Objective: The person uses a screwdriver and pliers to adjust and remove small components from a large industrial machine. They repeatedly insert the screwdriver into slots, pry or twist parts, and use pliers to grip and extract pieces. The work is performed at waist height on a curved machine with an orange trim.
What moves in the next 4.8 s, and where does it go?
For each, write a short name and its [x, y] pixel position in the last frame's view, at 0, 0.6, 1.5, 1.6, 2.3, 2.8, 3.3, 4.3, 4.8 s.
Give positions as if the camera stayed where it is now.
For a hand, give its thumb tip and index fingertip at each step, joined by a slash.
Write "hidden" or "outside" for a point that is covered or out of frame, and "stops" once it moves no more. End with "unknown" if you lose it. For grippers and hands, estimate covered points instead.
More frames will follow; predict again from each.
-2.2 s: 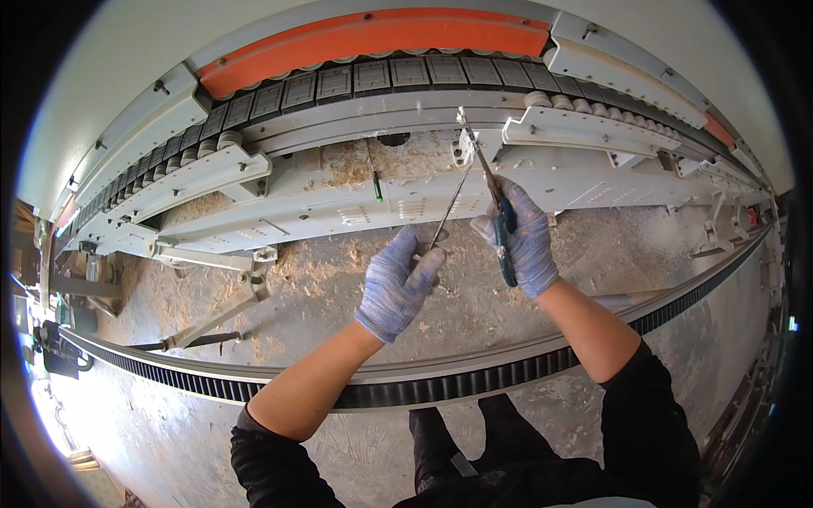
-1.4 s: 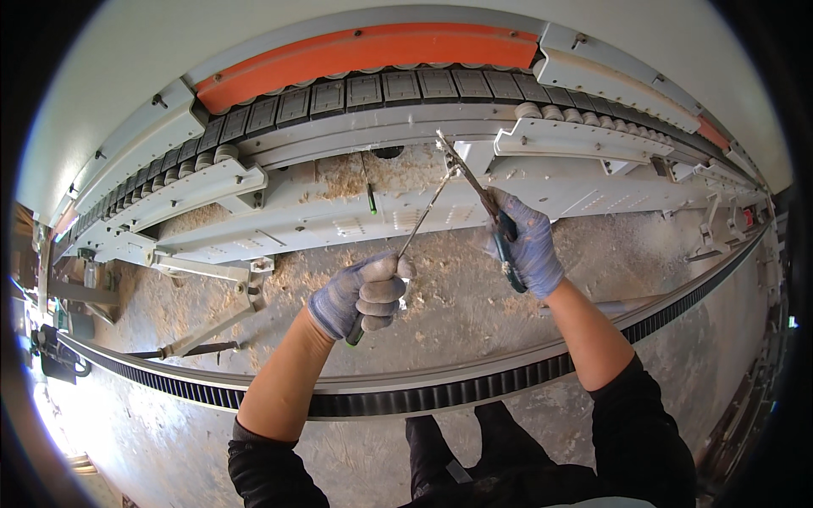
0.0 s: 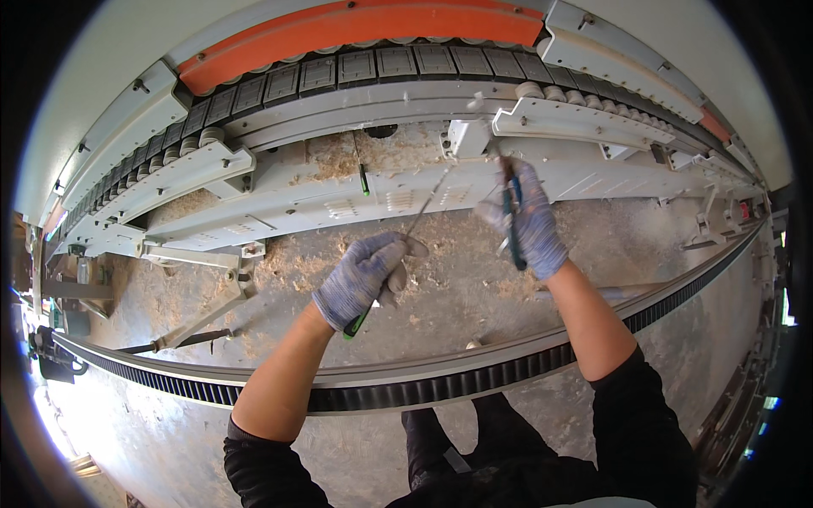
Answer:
scissors with teal handles: [509, 197] [486, 190] [487, 199] [487, 198] [492, 186] [478, 206] [477, 208] [482, 215] [478, 219]
long screwdriver with black and green handle: [398, 248] [402, 254] [397, 247] [395, 245] [380, 220] [399, 227] [406, 233] [410, 236] [398, 233]
left hand: [407, 241]/[424, 257] [409, 250]/[423, 259] [393, 240]/[418, 261] [392, 240]/[415, 260] [385, 221]/[391, 219] [403, 228]/[402, 233] [411, 240]/[414, 243] [408, 240]/[415, 272] [402, 236]/[398, 246]
right hand: [471, 202]/[494, 161] [465, 227]/[487, 173] [463, 223]/[473, 191] [465, 217]/[468, 197] [504, 191]/[470, 190] [508, 220]/[444, 197] [501, 228]/[447, 211] [513, 223]/[450, 234] [518, 242]/[439, 225]

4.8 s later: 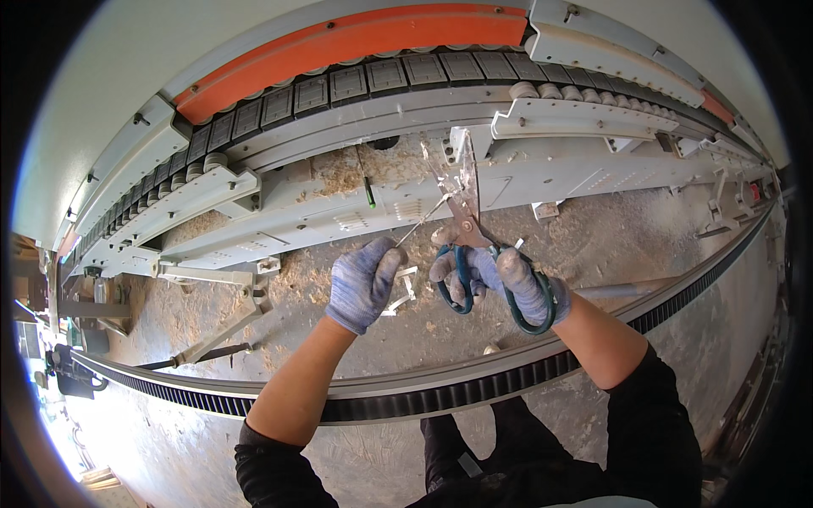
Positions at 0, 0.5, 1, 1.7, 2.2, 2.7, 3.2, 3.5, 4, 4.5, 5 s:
scissors with teal handles: [470, 230] [476, 228] [465, 217] [472, 215] [477, 226] [482, 211] [480, 212] [483, 215] [481, 208] [481, 211] [491, 199]
long screwdriver with black and green handle: [398, 246] [417, 257] [429, 269] [418, 252] [404, 245] [389, 237] [389, 237] [386, 238] [385, 240] [379, 238] [409, 265]
left hand: [400, 250]/[399, 259] [417, 262]/[422, 285] [419, 263]/[425, 302] [423, 260]/[416, 263] [410, 255]/[403, 249] [393, 241]/[391, 236] [395, 242]/[387, 234] [387, 245]/[376, 239] [386, 248]/[374, 244] [381, 245]/[371, 241] [399, 267]/[406, 272]
right hand: [508, 252]/[435, 238] [469, 249]/[447, 236] [469, 224]/[441, 229] [487, 211]/[448, 229] [511, 207]/[451, 241] [478, 220]/[446, 203] [491, 209]/[468, 196] [466, 232]/[460, 204] [462, 249]/[485, 191] [475, 212]/[468, 211] [517, 176]/[471, 204]

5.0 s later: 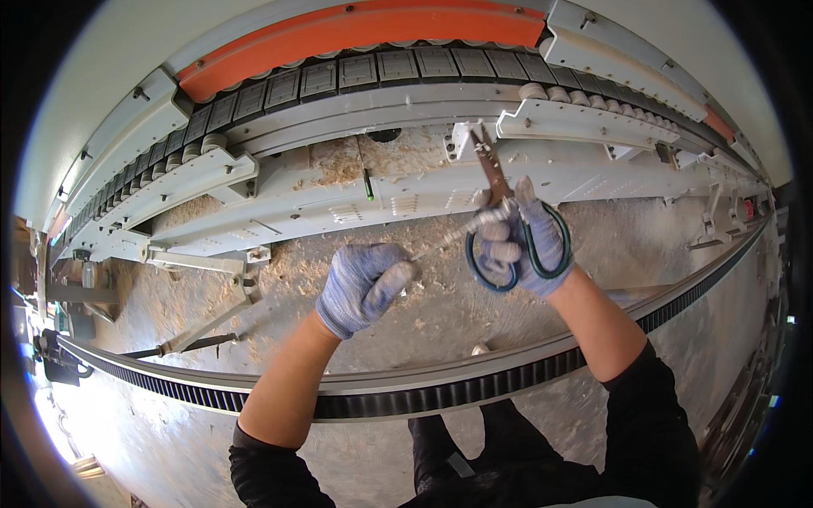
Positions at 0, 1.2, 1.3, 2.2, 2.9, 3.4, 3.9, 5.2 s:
scissors with teal handles: [500, 196] [478, 215] [480, 210] [447, 264] [446, 265] [462, 241] [469, 247] [475, 215]
long screwdriver with black and green handle: [414, 258] [350, 202] [369, 210] [354, 215] [347, 214] [343, 201] [368, 220] [405, 228]
left hand: [406, 259]/[410, 265] [354, 203]/[360, 220] [372, 218]/[374, 227] [388, 216]/[381, 202] [380, 213]/[378, 208] [360, 200]/[386, 209] [387, 232]/[392, 241] [395, 231]/[397, 243]
right hand: [527, 174]/[480, 199] [523, 224]/[447, 225] [524, 210]/[449, 219] [452, 298]/[430, 266] [462, 300]/[430, 271] [476, 267]/[462, 222] [485, 263]/[461, 225] [480, 232]/[453, 209]

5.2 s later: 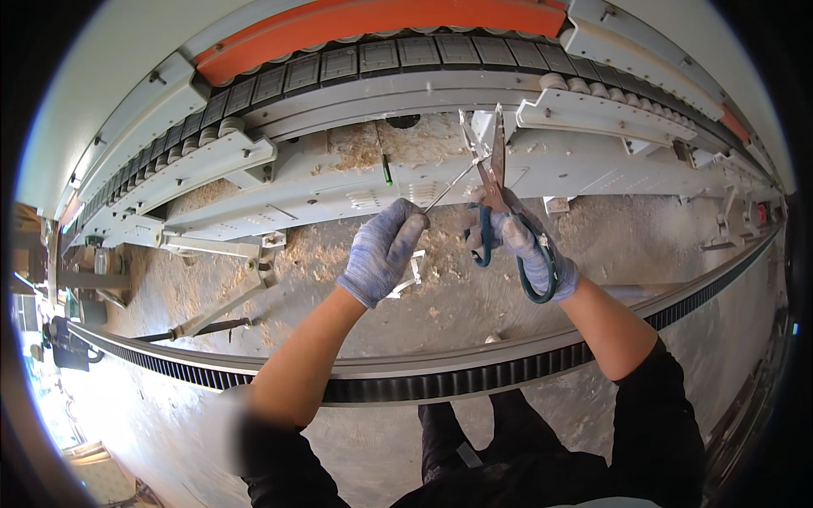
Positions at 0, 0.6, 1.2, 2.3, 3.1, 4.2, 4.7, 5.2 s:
scissors with teal handles: [497, 201] [508, 201] [511, 183] [505, 187] [509, 184] [515, 175] [512, 181] [483, 234]
long screwdriver with black and green handle: [426, 212] [433, 224] [401, 197] [442, 236] [412, 216] [424, 223] [419, 221] [333, 187]
left hand: [416, 215]/[417, 227] [432, 231]/[430, 234] [397, 207]/[392, 207] [431, 231]/[446, 255] [417, 214]/[428, 221] [427, 226]/[444, 237] [423, 223]/[435, 236] [333, 177]/[358, 180]
right hand: [501, 218]/[474, 195] [517, 205]/[477, 217] [480, 233]/[509, 168] [488, 212]/[491, 181] [489, 219]/[499, 180] [493, 206]/[518, 157] [496, 211]/[500, 185] [486, 230]/[472, 236]

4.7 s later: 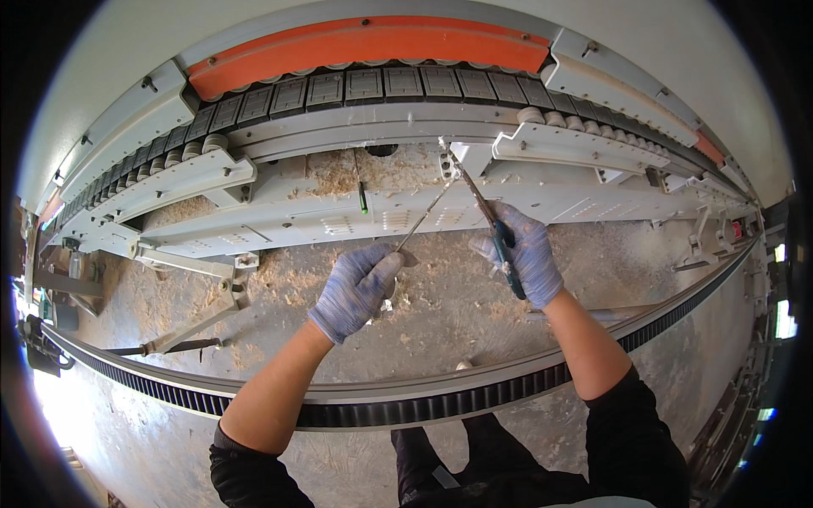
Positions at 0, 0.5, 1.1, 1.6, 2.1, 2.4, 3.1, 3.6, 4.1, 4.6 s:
scissors with teal handles: [488, 215] [460, 263] [419, 183] [389, 168] stops
long screwdriver with black and green handle: [396, 251] [314, 214] [300, 224] [287, 225] [432, 113] [450, 79] [452, 74] [450, 79] [459, 73] [462, 71]
left hand: [400, 254]/[411, 266] [314, 204]/[338, 209] [295, 215]/[309, 207] [290, 222]/[302, 212] [339, 203]/[333, 199] [337, 200]/[329, 195] [332, 203]/[327, 197] [335, 198]/[330, 192] [351, 204]/[344, 197] [357, 206]/[348, 199]
right hand: [471, 243]/[475, 216] [460, 260]/[446, 266] [421, 195]/[427, 185] [375, 224]/[368, 215] [453, 137]/[446, 126] [469, 87]/[459, 71] [468, 84]/[453, 71] [471, 98]/[459, 80] [472, 80]/[460, 68] [472, 78]/[461, 68]

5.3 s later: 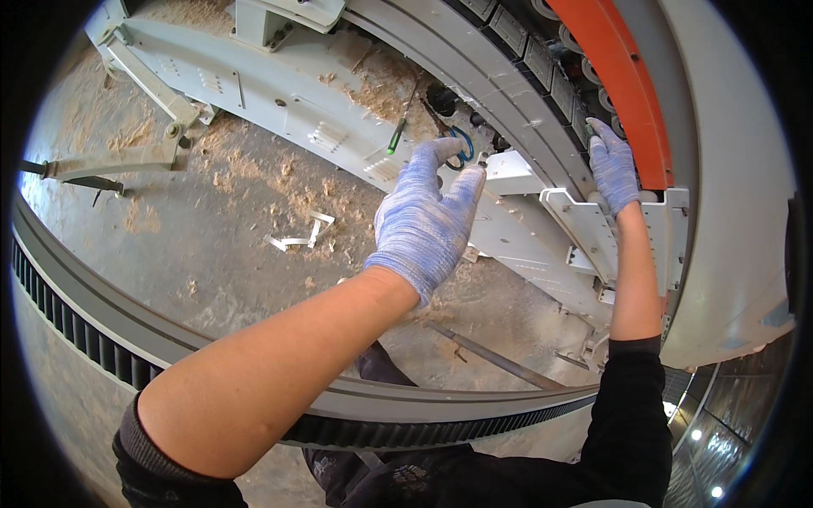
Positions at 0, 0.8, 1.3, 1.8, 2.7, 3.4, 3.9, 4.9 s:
long screwdriver with black and green handle: [588, 122] [592, 114] [587, 119] [577, 133] [580, 120] [574, 121] [575, 126] [571, 132]
right hand: [597, 138]/[591, 121] [602, 124]/[589, 114] [595, 130]/[583, 118] [585, 159]/[572, 137] [588, 128]/[575, 114] [582, 131]/[574, 118] [587, 139]/[579, 126] [582, 150]/[572, 138]

